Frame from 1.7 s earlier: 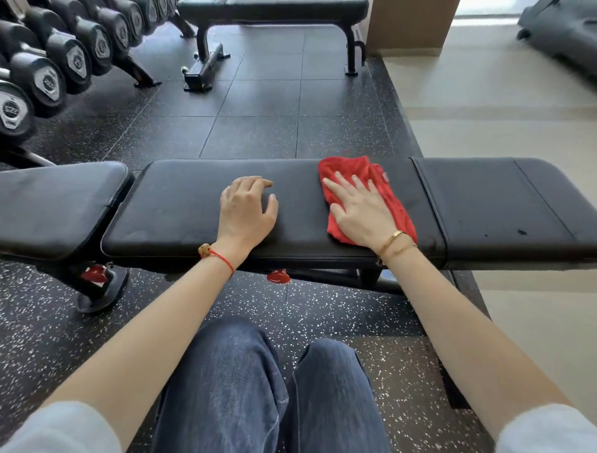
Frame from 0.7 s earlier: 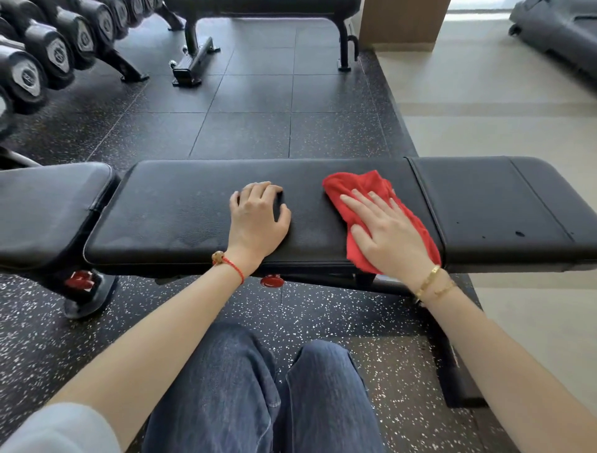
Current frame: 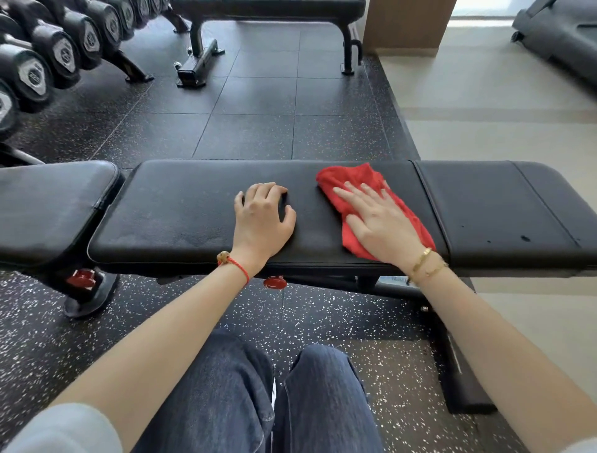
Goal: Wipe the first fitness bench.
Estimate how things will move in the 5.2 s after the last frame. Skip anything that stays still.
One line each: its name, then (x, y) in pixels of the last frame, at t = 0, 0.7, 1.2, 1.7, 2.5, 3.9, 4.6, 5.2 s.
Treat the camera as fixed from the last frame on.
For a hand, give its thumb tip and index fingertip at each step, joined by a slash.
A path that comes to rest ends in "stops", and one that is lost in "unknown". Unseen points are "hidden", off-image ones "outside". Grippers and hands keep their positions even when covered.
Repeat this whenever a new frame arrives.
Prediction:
red cleaning cloth: (371, 210) (327, 223) (334, 181) (388, 195) (363, 188) (465, 236) (474, 229) (475, 207)
left hand: (287, 206)/(283, 192) (235, 208)/(231, 193) (237, 208)/(232, 193) (233, 209)/(231, 192) (234, 210)/(232, 193) (337, 215)/(340, 201) (339, 212)/(337, 200) (413, 210)/(409, 192)
right hand: (350, 216)/(337, 189) (301, 232)/(288, 203) (303, 182)/(301, 158) (360, 199)/(360, 171) (337, 188)/(334, 163) (448, 234)/(440, 205) (458, 224)/(453, 197) (451, 202)/(449, 177)

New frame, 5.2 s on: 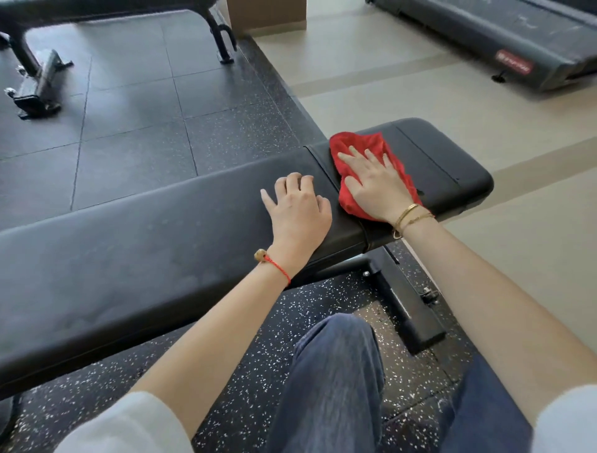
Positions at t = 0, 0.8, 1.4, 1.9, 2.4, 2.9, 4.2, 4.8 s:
red cleaning cloth: (371, 176) (367, 167) (425, 171) (438, 144) (424, 192) (409, 196) (403, 167) (398, 148)
right hand: (350, 177)/(341, 153) (348, 178)/(330, 155) (406, 180)/(387, 158) (425, 146)/(412, 126) (409, 206)/(388, 183) (396, 210)/(375, 188) (386, 175)/(363, 157) (376, 149)/(358, 136)

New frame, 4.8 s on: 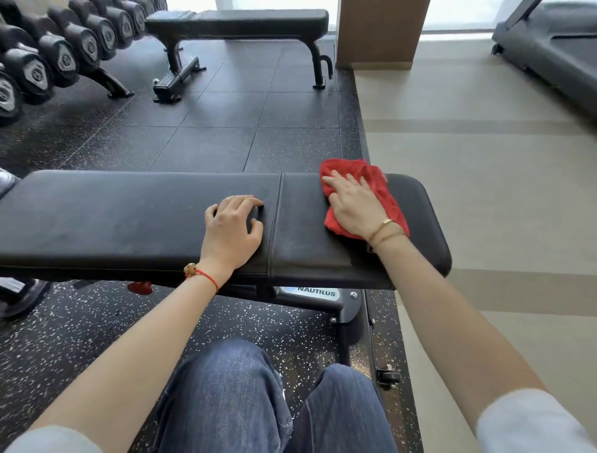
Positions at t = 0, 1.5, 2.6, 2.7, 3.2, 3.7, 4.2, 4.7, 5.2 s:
red cleaning cloth: (362, 199) (406, 203) (272, 231) (283, 223) (267, 218) (330, 208) (389, 231) (344, 209) (334, 223)
left hand: (253, 220)/(260, 206) (251, 220)/(260, 206) (188, 223)/(191, 208) (188, 222)/(191, 207) (188, 221)/(191, 207) (198, 220)/(202, 209) (267, 221)/(271, 207) stops
right hand: (333, 193)/(326, 176) (387, 195)/(382, 177) (245, 238)/(230, 215) (263, 228)/(251, 205) (239, 226)/(229, 207) (311, 208)/(306, 184) (375, 229)/(365, 206) (322, 208)/(313, 193) (335, 217)/(365, 198)

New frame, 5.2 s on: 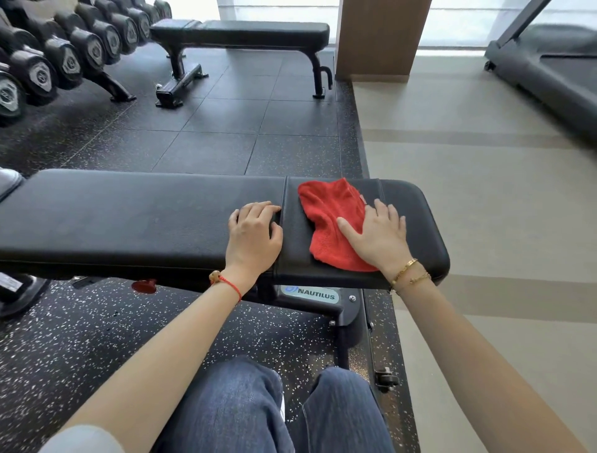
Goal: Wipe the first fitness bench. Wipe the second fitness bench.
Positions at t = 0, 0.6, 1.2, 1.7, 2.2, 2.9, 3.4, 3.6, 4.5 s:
red cleaning cloth: (338, 225) (333, 228) (324, 228) (334, 119) hidden hidden hidden hidden outside
left hand: (273, 224)/(278, 209) (271, 226)/(277, 212) (263, 225)/(272, 216) (186, 115)/(207, 112) unknown
right hand: (339, 219)/(368, 202) (328, 221)/(342, 219) (319, 219)/(330, 214) (326, 102)/(354, 103) unknown

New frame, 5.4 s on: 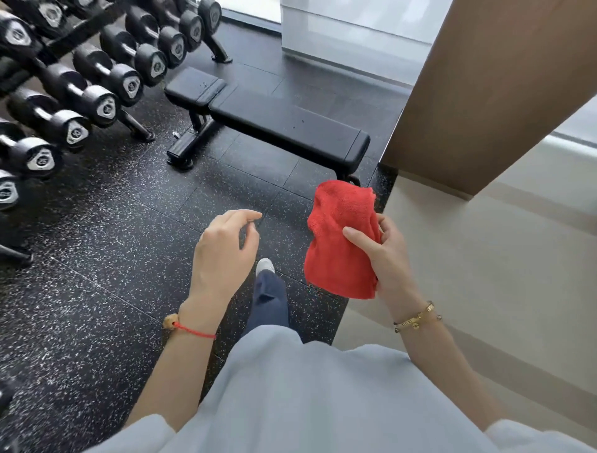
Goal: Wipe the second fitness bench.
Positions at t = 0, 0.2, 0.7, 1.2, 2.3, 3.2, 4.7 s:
red cleaning cloth: (341, 240) (319, 176) (285, 90) (309, 58) (324, 132) (333, 135) (333, 140)
left hand: (249, 227)/(258, 217) (230, 160)/(238, 154) (222, 66)/(231, 65) (264, 33)/(271, 31) (301, 127)/(306, 124) (303, 132)/(306, 129) (302, 133)/(306, 130)
right hand: (343, 229)/(356, 219) (318, 164)/(332, 160) (285, 79)/(299, 81) (309, 48)/(321, 53) (324, 130)/(335, 124) (325, 133)/(328, 124) (327, 140)/(328, 130)

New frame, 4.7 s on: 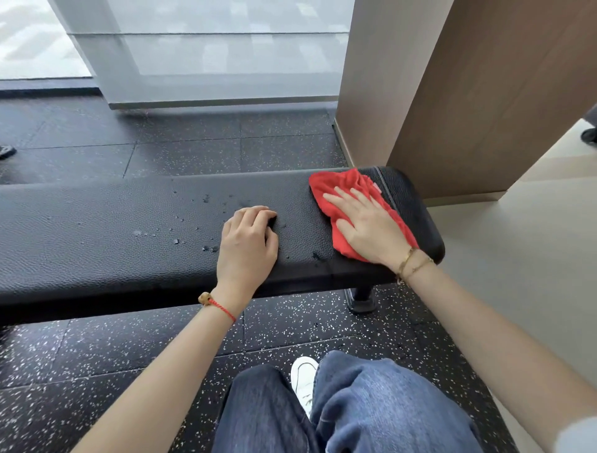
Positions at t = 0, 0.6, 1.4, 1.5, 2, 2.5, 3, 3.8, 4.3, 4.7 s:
red cleaning cloth: (357, 214) (395, 221) (389, 188) (378, 190) (366, 216) (320, 220) (269, 216) (252, 189) (243, 221) (188, 239)
left hand: (266, 232)/(269, 219) (265, 231)/(270, 218) (266, 232)/(270, 220) (266, 231)/(270, 219) (255, 228)/(263, 213) (131, 245)/(136, 228) (123, 233)/(127, 219) (118, 234)/(122, 216) (121, 237)/(122, 221) (120, 237)/(123, 223)
right hand: (341, 220)/(328, 195) (378, 225)/(371, 200) (369, 186)/(366, 166) (350, 190)/(345, 168) (340, 218)/(334, 192) (298, 223)/(290, 196) (251, 226)/(235, 201) (229, 197)/(222, 171) (221, 228)/(212, 199) (160, 249)/(148, 219)

